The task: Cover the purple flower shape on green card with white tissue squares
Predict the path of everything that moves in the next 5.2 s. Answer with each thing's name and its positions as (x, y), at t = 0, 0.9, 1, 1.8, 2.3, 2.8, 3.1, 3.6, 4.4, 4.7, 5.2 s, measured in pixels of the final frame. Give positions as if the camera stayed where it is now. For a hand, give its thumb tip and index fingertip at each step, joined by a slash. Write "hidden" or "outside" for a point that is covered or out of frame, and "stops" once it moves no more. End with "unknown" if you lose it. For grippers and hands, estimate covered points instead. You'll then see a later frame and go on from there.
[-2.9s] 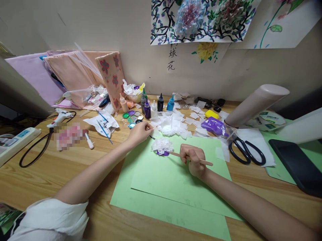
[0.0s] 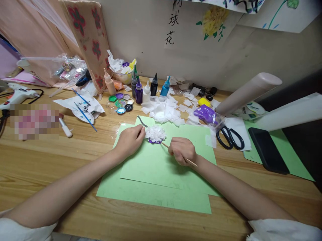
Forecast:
wooden craft stick: (179, 155) (186, 144) (189, 143) (188, 140) (196, 137) (186, 145) (185, 144) (182, 132) (191, 133) (190, 137) (184, 149)
white tissue square: hidden hidden hidden (146, 109) (167, 147) (164, 140) (163, 139) hidden hidden hidden hidden
white tissue square: hidden hidden hidden hidden hidden hidden hidden hidden hidden (144, 108) (159, 151)
left hand: (144, 129)/(141, 138) (144, 129)/(140, 138) (143, 128)/(140, 137) (142, 110)/(141, 112) (162, 143)/(161, 146) (158, 138)/(158, 140) (159, 136)/(157, 138) (159, 154)/(152, 160) (149, 119)/(145, 121) (142, 105)/(140, 106) (156, 150)/(151, 152)
right hand: (175, 150)/(173, 159) (185, 133)/(179, 149) (190, 133)/(182, 149) (189, 130)/(180, 146) (202, 125)/(190, 136) (186, 137)/(178, 149) (184, 136)/(176, 148) (181, 120)/(176, 133) (196, 121)/(186, 135) (194, 125)/(184, 139) (182, 141)/(178, 154)

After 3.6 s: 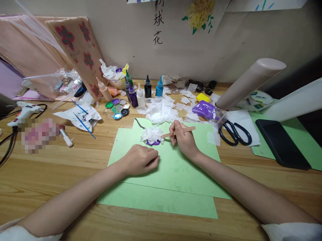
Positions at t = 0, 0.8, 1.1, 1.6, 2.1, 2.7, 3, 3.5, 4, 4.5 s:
wooden craft stick: (178, 132) (187, 133) (187, 137) (180, 151) (173, 148) (169, 146) (168, 157) (164, 150) (152, 142) (174, 146)
white tissue square: hidden hidden (140, 111) (154, 155) (153, 153) (150, 142) (148, 142) hidden hidden hidden
left hand: (157, 156)/(150, 163) (143, 122)/(141, 125) (137, 108)/(136, 110) (150, 154)/(147, 156) (147, 152)/(146, 154) (144, 141)/(144, 144) (143, 142)/(143, 144) (142, 141)/(143, 143) (142, 141)/(142, 144) (137, 136)/(138, 142)
right hand: (175, 120)/(172, 134) (190, 120)/(183, 136) (189, 124)/(181, 139) (176, 142)/(175, 156) (169, 143)/(167, 153) (162, 145)/(161, 151) (163, 154)/(161, 160) (156, 144)/(158, 153) (153, 137)/(155, 148) (172, 141)/(166, 149)

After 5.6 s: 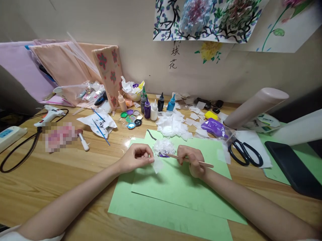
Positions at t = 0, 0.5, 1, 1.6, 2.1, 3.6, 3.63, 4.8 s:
wooden craft stick: (189, 161) (182, 159) (186, 168) (179, 168) (178, 162) (189, 149) (189, 148) (182, 156)
white tissue square: (157, 165) (162, 161) (160, 157) (160, 155) hidden hidden hidden hidden
left hand: (156, 160)/(151, 161) (157, 159)/(155, 161) (156, 153)/(155, 154) (158, 151)/(155, 152) (157, 151)/(155, 152) (159, 128)/(157, 125) (160, 128)/(158, 125) (155, 142)/(151, 145)
right hand: (188, 152)/(182, 165) (178, 154)/(173, 163) (184, 165)/(178, 172) (174, 165)/(171, 171) (172, 157)/(171, 166) (191, 138)/(182, 152) (191, 137)/(183, 151) (179, 147)/(176, 161)

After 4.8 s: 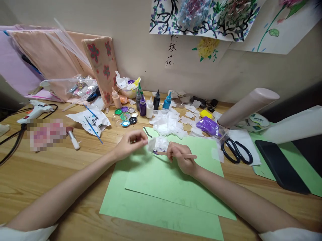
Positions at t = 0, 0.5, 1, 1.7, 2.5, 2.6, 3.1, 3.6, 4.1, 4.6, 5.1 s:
wooden craft stick: (176, 155) (172, 154) (175, 166) (174, 158) (173, 159) (174, 159) (179, 161) (181, 161) (175, 160) (175, 155) (174, 160)
white tissue square: (151, 145) (155, 160) (155, 152) hidden hidden hidden hidden hidden hidden hidden hidden
white tissue square: hidden hidden hidden hidden hidden hidden hidden hidden (155, 162) (157, 153) (157, 152)
left hand: (149, 140)/(145, 143) (150, 158)/(148, 160) (149, 149)/(147, 151) (150, 148)/(148, 150) (148, 145)/(147, 151) (148, 145)/(147, 151) (149, 136)/(150, 130) (153, 129)/(154, 117) (144, 166)/(154, 166) (149, 161)/(157, 153) (149, 160)/(158, 151)
right hand: (173, 146)/(170, 160) (168, 148)/(166, 159) (172, 162)/(169, 171) (166, 152)/(165, 162) (166, 152)/(165, 162) (167, 150)/(165, 161) (175, 153)/(171, 164) (178, 154)/(173, 163) (172, 152)/(169, 164) (173, 148)/(168, 158) (169, 153)/(169, 164)

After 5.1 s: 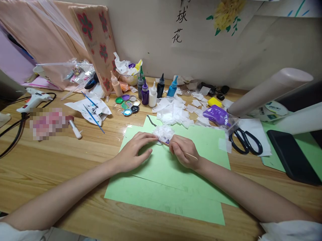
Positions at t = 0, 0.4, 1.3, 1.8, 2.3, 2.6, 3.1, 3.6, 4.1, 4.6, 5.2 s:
wooden craft stick: (179, 150) (177, 147) (187, 146) (187, 147) (185, 146) (182, 145) (183, 147) (185, 148) (182, 147) (187, 159) (180, 154)
white tissue square: hidden hidden (165, 118) (162, 127) (161, 163) (164, 159) (164, 153) (163, 149) (164, 149) (162, 147) (160, 142)
left hand: (152, 149)/(161, 141) (149, 149)/(157, 141) (162, 114)/(159, 117) (156, 123)/(152, 127) (158, 160)/(153, 160) (159, 154)/(156, 156) (156, 149)/(154, 151) (156, 147)/(155, 149) (156, 145)/(155, 147) (155, 141)/(153, 144) (154, 141)/(152, 144)
right hand: (173, 143)/(173, 154) (171, 139)/(171, 150) (185, 135)/(179, 147) (183, 136)/(182, 151) (182, 135)/(180, 151) (178, 135)/(175, 147) (180, 137)/(178, 152) (181, 139)/(179, 153) (176, 139)/(175, 152) (185, 154)/(181, 163) (173, 149)/(171, 157)

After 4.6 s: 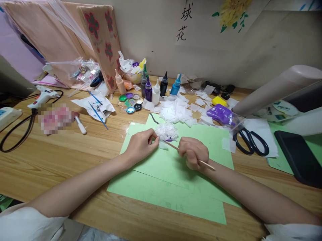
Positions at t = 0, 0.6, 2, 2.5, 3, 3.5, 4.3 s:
wooden craft stick: (189, 155) (182, 151) (181, 148) (187, 150) (196, 135) (195, 134) (193, 135)
left hand: (157, 139)/(155, 141) (157, 138)/(154, 141) (157, 136)/(154, 139) (157, 136)/(153, 139) (167, 118)/(168, 114) (163, 102)/(161, 106) (153, 109)/(154, 109)
right hand: (187, 150)/(182, 160) (175, 146)/(173, 154) (177, 142)/(175, 152) (182, 142)/(179, 154) (201, 122)/(189, 135) (199, 121)/(188, 134) (196, 123)/(185, 136)

